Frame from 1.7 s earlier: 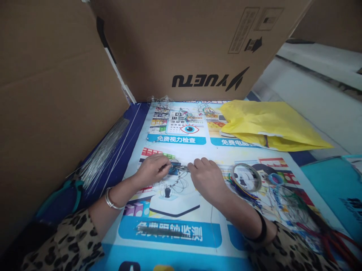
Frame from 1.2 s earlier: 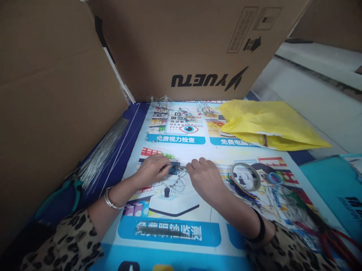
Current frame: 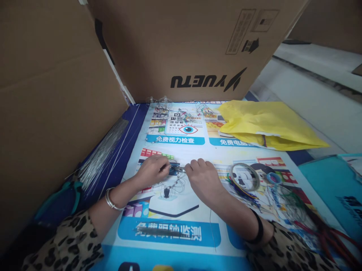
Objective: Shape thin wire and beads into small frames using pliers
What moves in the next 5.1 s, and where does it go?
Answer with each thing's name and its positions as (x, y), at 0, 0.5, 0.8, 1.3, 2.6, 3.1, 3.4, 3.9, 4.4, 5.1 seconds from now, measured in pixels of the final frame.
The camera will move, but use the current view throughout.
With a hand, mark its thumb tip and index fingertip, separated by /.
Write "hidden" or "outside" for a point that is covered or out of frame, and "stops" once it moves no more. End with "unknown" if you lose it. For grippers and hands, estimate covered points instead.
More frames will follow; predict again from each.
yellow-handled pliers: (187, 169) (186, 171) (186, 170) (187, 170) (192, 172) (197, 173) stops
thin wire frame piece: (176, 176) (176, 176) (176, 176) (176, 176) (163, 158) (169, 181) (170, 183) (167, 174) (165, 168) (167, 166)
left hand: (168, 165)/(166, 170) (168, 165)/(166, 170) (168, 165)/(166, 170) (168, 166)/(167, 170) (154, 153)/(158, 151) (166, 182)/(169, 168) (166, 183)/(169, 166) (157, 175)/(162, 163) (160, 176)/(165, 165) (160, 176)/(165, 166)
right hand: (192, 173)/(190, 171) (192, 174)/(189, 172) (192, 174)/(189, 173) (192, 174)/(189, 172) (190, 175)/(187, 165) (176, 192)/(173, 178) (177, 196)/(173, 180) (184, 180)/(177, 172) (174, 169)/(167, 163) (178, 168)/(167, 162)

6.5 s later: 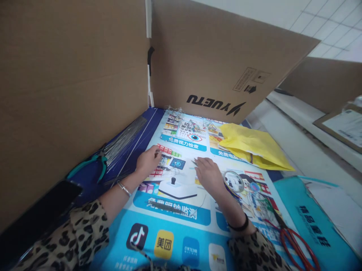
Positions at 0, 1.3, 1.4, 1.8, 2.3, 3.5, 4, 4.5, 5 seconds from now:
thin wire frame piece: (165, 156) (174, 169) (174, 169) (174, 169) (174, 169) (175, 162) (176, 163) (178, 161) (180, 162)
left hand: (160, 153)/(159, 153) (170, 164)/(173, 154) (170, 164)/(173, 154) (169, 164)/(173, 153) (170, 164)/(174, 154) (172, 164)/(174, 154) (173, 166)/(175, 155) (176, 171)/(179, 157) (176, 172)/(178, 157)
right hand: (197, 167)/(195, 161) (178, 183)/(175, 172) (178, 183)/(175, 172) (178, 183)/(175, 172) (178, 183)/(175, 172) (181, 168)/(179, 159) (181, 167)/(178, 159) (183, 162)/(179, 155) (184, 160)/(183, 162)

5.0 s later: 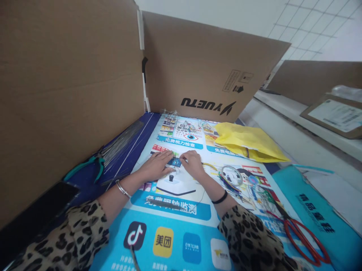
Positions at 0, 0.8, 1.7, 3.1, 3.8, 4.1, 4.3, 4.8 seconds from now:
thin wire frame piece: (177, 160) (177, 160) (175, 160) (169, 169) (170, 167) (170, 166) (168, 168) (166, 169)
left hand: (173, 170)/(175, 156) (174, 170)/(176, 158) (173, 171)/(176, 156) (157, 172)/(162, 171) (156, 171)/(160, 164) (153, 169)/(157, 164) stops
right hand: (181, 159)/(180, 160) (179, 157)/(178, 158) (178, 161)/(175, 155) (181, 177)/(176, 170) (186, 172)/(180, 167) (192, 165)/(188, 163) (198, 164)/(194, 162) (205, 159)/(201, 156)

